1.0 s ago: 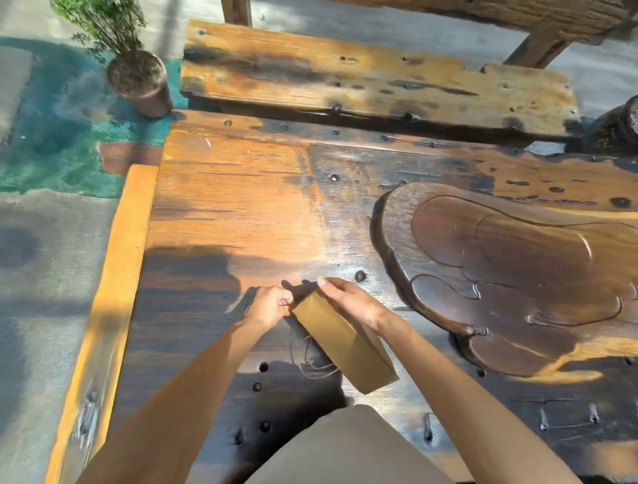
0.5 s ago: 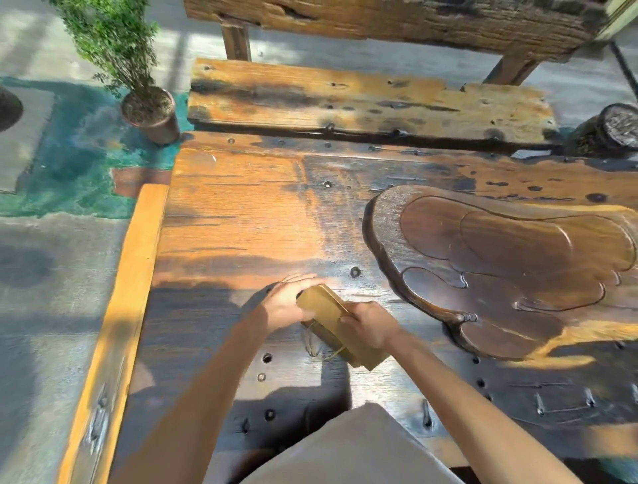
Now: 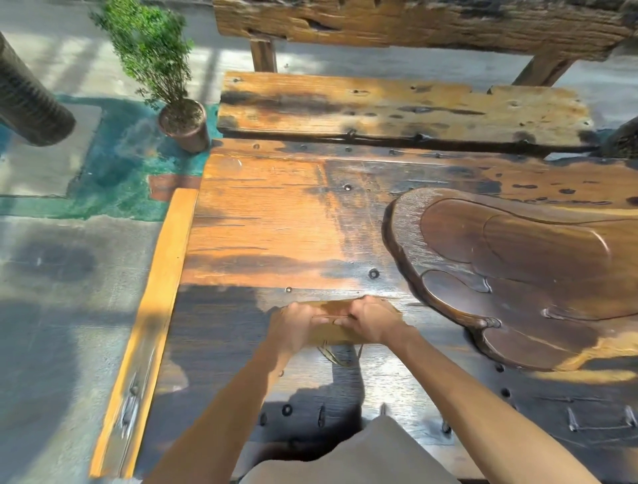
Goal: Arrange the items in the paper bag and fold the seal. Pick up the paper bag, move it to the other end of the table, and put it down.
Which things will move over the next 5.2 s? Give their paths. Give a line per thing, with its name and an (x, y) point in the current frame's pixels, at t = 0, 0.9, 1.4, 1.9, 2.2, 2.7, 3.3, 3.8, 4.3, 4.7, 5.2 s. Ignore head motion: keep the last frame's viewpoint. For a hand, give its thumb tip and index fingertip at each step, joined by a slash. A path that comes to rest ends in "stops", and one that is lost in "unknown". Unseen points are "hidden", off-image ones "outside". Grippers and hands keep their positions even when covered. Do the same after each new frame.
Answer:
brown paper bag: (337, 325) (337, 323) (341, 290) (394, 169) hidden hidden hidden hidden hidden hidden hidden
left hand: (329, 317)/(330, 312) (295, 315)/(283, 323) (289, 267)/(267, 287) (256, 73)/(220, 122) unknown
right hand: (337, 319)/(356, 322) (374, 313)/(387, 322) (393, 269)/(405, 282) (552, 86)/(536, 105) unknown

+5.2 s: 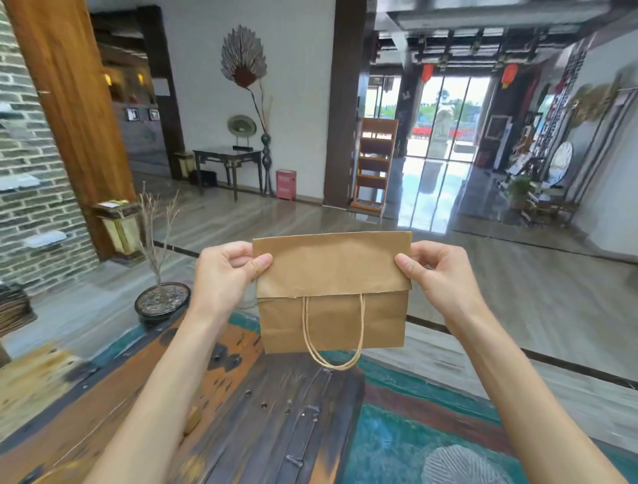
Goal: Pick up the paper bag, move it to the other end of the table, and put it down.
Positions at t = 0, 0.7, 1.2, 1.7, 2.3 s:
brown paper bag: (332, 292) (249, 305) (234, 379) (235, 398) (238, 399)
left hand: (271, 256)/(268, 264) (198, 314)/(200, 320) (204, 399)/(198, 404) (212, 431)/(210, 422) (229, 394)/(228, 408)
right hand: (394, 255)/(389, 256) (271, 275)/(283, 274) (255, 350)/(254, 345) (254, 372)/(251, 370) (230, 391)/(238, 397)

